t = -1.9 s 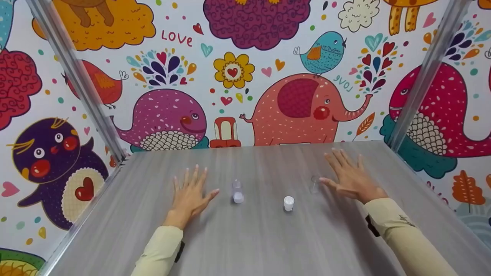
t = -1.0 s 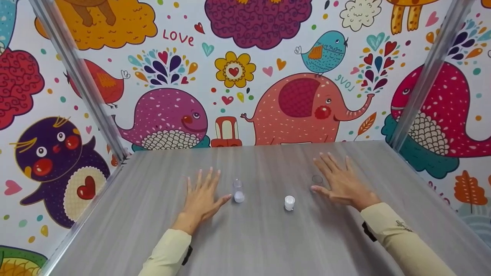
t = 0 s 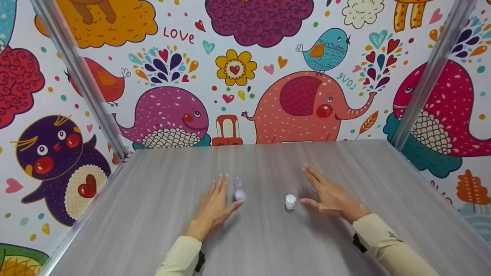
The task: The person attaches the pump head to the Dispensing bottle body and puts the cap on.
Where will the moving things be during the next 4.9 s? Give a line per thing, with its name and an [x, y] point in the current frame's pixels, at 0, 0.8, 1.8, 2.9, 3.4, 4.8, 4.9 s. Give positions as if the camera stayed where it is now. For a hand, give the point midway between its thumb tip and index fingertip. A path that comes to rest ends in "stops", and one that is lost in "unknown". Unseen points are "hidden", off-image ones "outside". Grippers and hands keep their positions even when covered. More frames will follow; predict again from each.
white pump head: [291, 202] [291, 202] [290, 200] [290, 200] [290, 200] [283, 192] [283, 191]
right hand: [302, 189] [291, 198] [286, 200] [287, 205] [287, 205] [281, 198] [280, 197]

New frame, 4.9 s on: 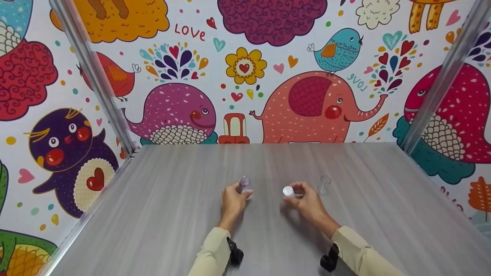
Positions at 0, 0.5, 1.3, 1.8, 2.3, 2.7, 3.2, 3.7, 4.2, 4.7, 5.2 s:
white pump head: [289, 192] [285, 189] [277, 183] [273, 180] [268, 179] [265, 178] [262, 176] [256, 175] [252, 174] [248, 172] [247, 173]
right hand: [286, 197] [281, 194] [274, 189] [271, 186] [264, 184] [261, 182] [258, 181] [252, 179] [248, 178] [245, 177] [244, 175]

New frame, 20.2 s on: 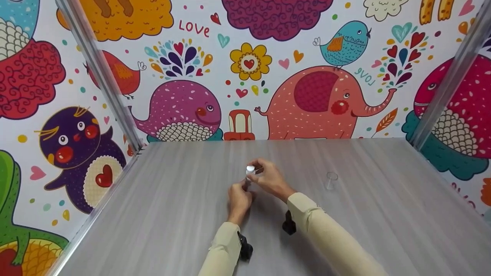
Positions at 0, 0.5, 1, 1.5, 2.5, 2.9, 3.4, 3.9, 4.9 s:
right hand: [248, 176] [247, 175] [246, 170] [250, 174] [248, 174] [248, 175] [248, 175] [255, 173] [284, 174]

